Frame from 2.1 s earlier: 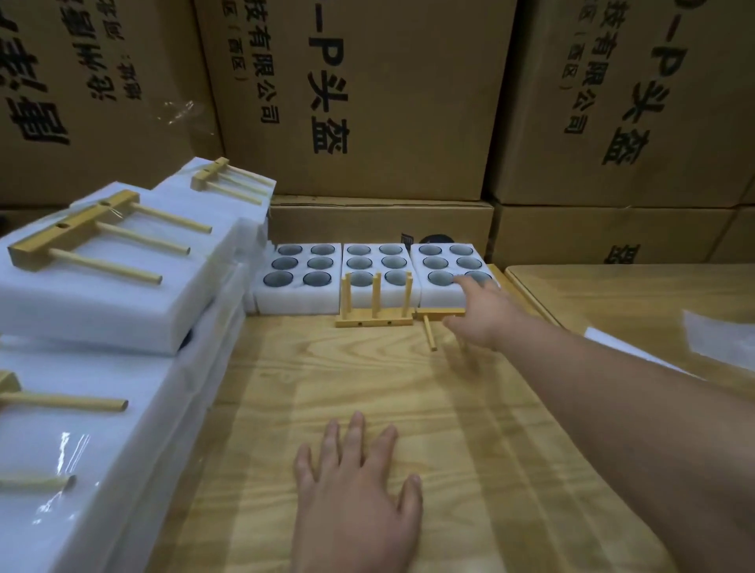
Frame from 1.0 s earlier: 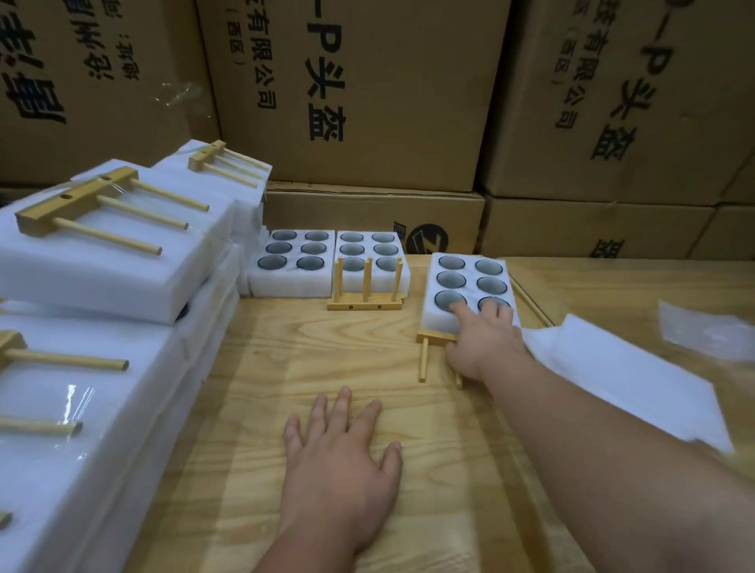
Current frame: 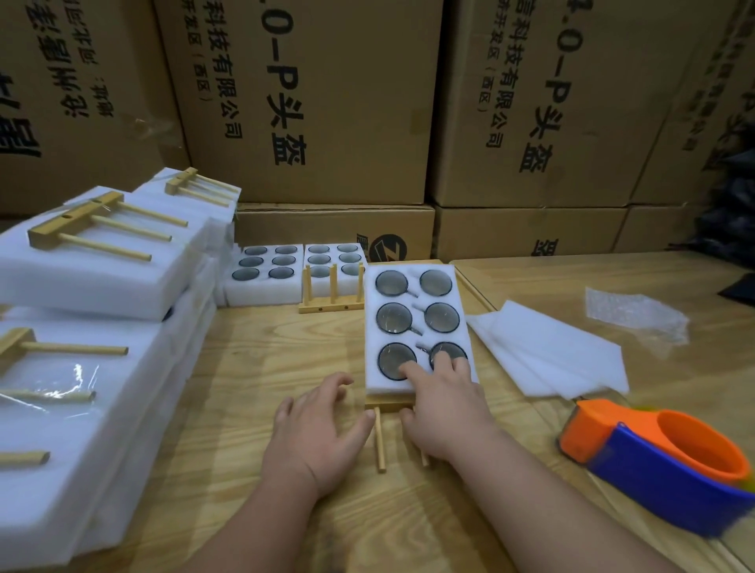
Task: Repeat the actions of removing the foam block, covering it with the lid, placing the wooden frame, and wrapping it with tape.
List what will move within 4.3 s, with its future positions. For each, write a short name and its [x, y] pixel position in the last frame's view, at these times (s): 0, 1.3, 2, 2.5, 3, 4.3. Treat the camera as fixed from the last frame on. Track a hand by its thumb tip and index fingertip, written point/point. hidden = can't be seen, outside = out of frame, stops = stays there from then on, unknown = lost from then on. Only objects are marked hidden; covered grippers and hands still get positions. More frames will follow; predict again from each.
white foam block with six glass cups: [416, 325] [379, 407] stops
wooden three-peg frame: [395, 411] [410, 502] stops
thin white foam lid sheet: [560, 346] [529, 343] [528, 343] [406, 322] [397, 382] [392, 389]
left hand: [372, 407]/[356, 379] [343, 400]/[343, 359] [344, 400]/[344, 358] [330, 392]/[343, 358] [329, 388]/[326, 348] [306, 397]/[315, 351]
right hand: [402, 403]/[403, 369] [517, 342]/[537, 330] [545, 336]/[541, 335] [440, 285]/[432, 300] [423, 345]/[424, 355] [394, 331]/[397, 322]

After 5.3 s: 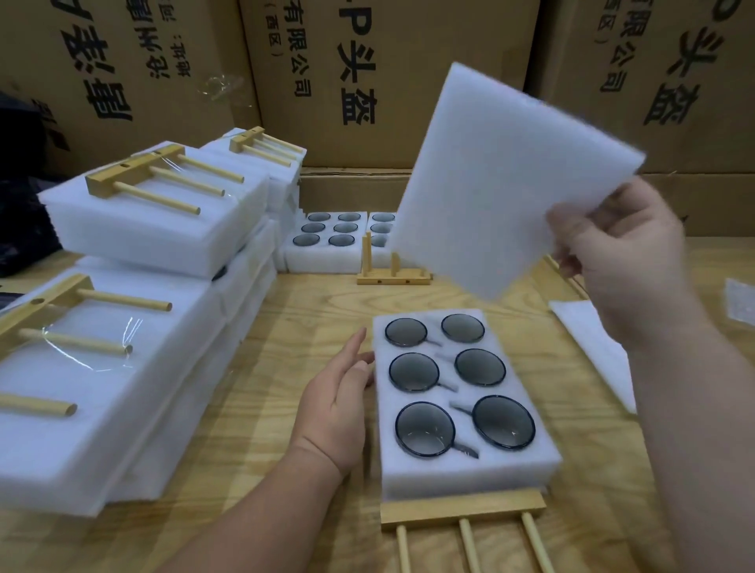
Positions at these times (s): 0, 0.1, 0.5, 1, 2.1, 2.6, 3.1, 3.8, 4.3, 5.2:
wooden three-peg frame: [465, 520] [465, 520] [465, 520] [465, 520] [465, 520] [436, 525] [401, 531] [473, 337] [460, 335] [444, 354]
thin white foam lid sheet: [507, 177] [470, 233] [454, 364] [461, 385] [450, 429] stops
left hand: [359, 363]/[364, 324] [356, 361]/[360, 322] [382, 368]/[388, 335] [384, 376]/[385, 337] [398, 376]/[401, 335] [388, 373]/[396, 337] [416, 371]/[419, 357] [388, 371]/[394, 333] [388, 372]/[396, 334] [385, 371]/[384, 321]
right hand: [552, 208]/[571, 191] [506, 260]/[518, 248] [513, 322]/[493, 329] [445, 338]/[451, 304] [380, 483]/[395, 496] unknown

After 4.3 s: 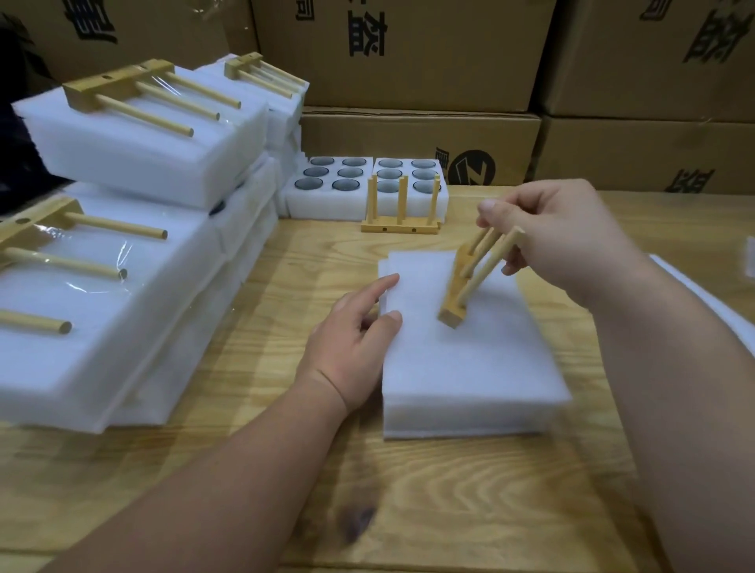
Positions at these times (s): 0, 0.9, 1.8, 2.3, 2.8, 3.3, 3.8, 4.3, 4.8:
wooden three-peg frame: [472, 269] [453, 290] [434, 299] [401, 289] stops
blue and orange tape dispenser: [739, 408] [739, 408] [739, 408] [739, 408] [739, 408] outside outside outside [748, 477]
left hand: [393, 311]/[402, 274] [390, 309]/[390, 261] [384, 311]/[388, 267] [382, 309]/[393, 270] [377, 305]/[412, 317] [366, 320]/[396, 312] [367, 322]/[405, 323] [365, 324]/[380, 299] [619, 455]/[614, 356]
right hand: [483, 199]/[476, 226] [472, 255]/[481, 269] [443, 262]/[437, 248] [395, 273]/[399, 232] [383, 302]/[422, 246] [456, 230]/[470, 208] outside outside [657, 553]/[641, 472]

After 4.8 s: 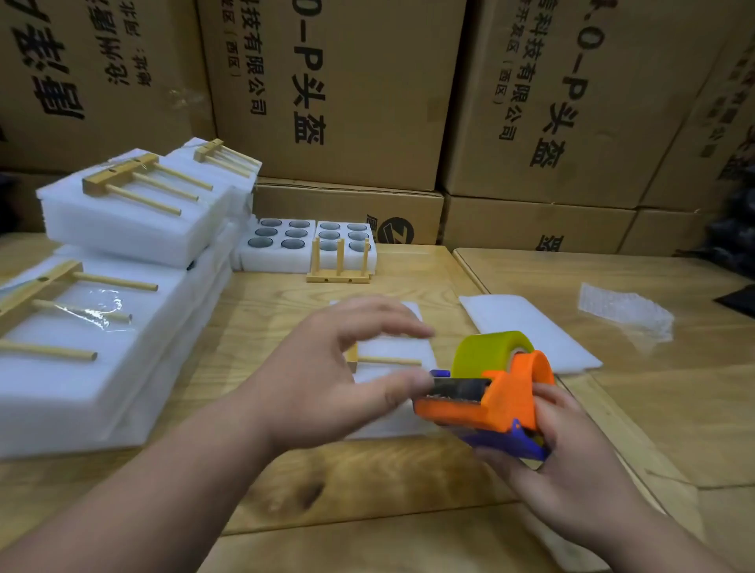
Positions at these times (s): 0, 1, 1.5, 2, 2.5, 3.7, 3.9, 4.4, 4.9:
blue and orange tape dispenser: [495, 396] [466, 401] [454, 408] [456, 370] [417, 306] [379, 276] [378, 281] [386, 288] [391, 294]
left hand: [427, 379]/[432, 342] [459, 469]/[445, 341] [439, 415]/[417, 340] [405, 372]/[390, 294] [312, 281]/[332, 300] [294, 334]/[299, 327] [308, 341]/[311, 332] [333, 319]/[315, 300] [375, 346]/[337, 296]
right hand: [477, 455]/[478, 420] [452, 468]/[464, 424] [437, 473]/[447, 424] [455, 422]/[464, 389] [415, 325]/[429, 306] [347, 259]/[384, 271] [347, 265]/[384, 276] [355, 272]/[390, 281] [353, 266]/[376, 268]

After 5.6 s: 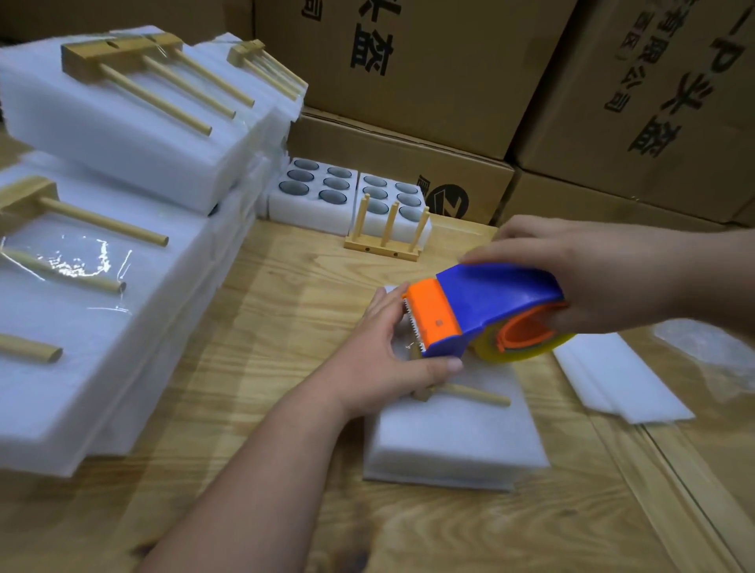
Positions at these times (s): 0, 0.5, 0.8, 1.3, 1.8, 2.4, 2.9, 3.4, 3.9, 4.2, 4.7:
blue and orange tape dispenser: [490, 310] [507, 299] [523, 302] [681, 284] [688, 186] [579, 167] [517, 224] [480, 271] [496, 275] [501, 282] [513, 307]
left hand: [460, 367]/[438, 295] [451, 374]/[439, 315] [453, 377]/[442, 313] [460, 375]/[444, 308] [465, 258]/[463, 277] [418, 304]/[426, 303] [361, 316]/[360, 331] [365, 350]/[360, 369] [431, 363]/[396, 279] [465, 375]/[424, 264] [474, 374]/[445, 302]
right hand: [525, 332]/[459, 258] [562, 320]/[503, 242] [572, 326]/[513, 244] [726, 316]/[683, 240] outside/[728, 73] [634, 176]/[627, 40] [565, 230]/[522, 137] [526, 271]/[469, 209] [540, 282]/[483, 209] [542, 290]/[486, 219] [522, 273]/[512, 290]

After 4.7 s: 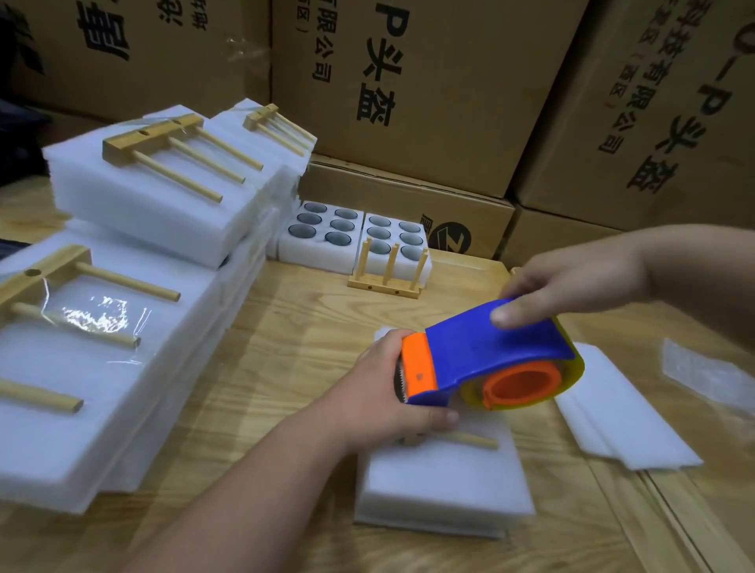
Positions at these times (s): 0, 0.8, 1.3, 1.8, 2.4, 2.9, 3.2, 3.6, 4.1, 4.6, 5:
white foam block with six glass cups: [436, 515] [436, 515] [436, 515] [467, 513] [448, 526] [456, 528] stops
wooden three-peg frame: [446, 436] [446, 436] [446, 436] [413, 373] [405, 372] stops
thin white foam lid sheet: [446, 443] [446, 443] [446, 443] [463, 458] [445, 479] [448, 487] stops
blue and orange tape dispenser: [490, 357] [544, 361] [666, 386] [644, 389] [643, 439] [654, 459] [612, 446] [589, 428] [542, 441] [603, 377] [569, 368]
left hand: [458, 419]/[433, 346] [441, 415]/[434, 373] [443, 419]/[441, 372] [561, 452]/[502, 358] [517, 461]/[504, 371] [515, 458]/[502, 371] [521, 459]/[501, 370] [530, 460]/[504, 365] [530, 461]/[517, 385] [529, 451]/[522, 385] [519, 456]/[508, 371]
right hand: [490, 329]/[494, 338] [490, 342]/[522, 349] [617, 356]/[653, 371] [588, 365]/[618, 372] [599, 400]/[626, 421] [565, 420]/[630, 433] [533, 416]/[580, 402] [519, 391]/[545, 381] [500, 371]/[511, 379] [501, 391]/[491, 385] [550, 325]/[588, 339]

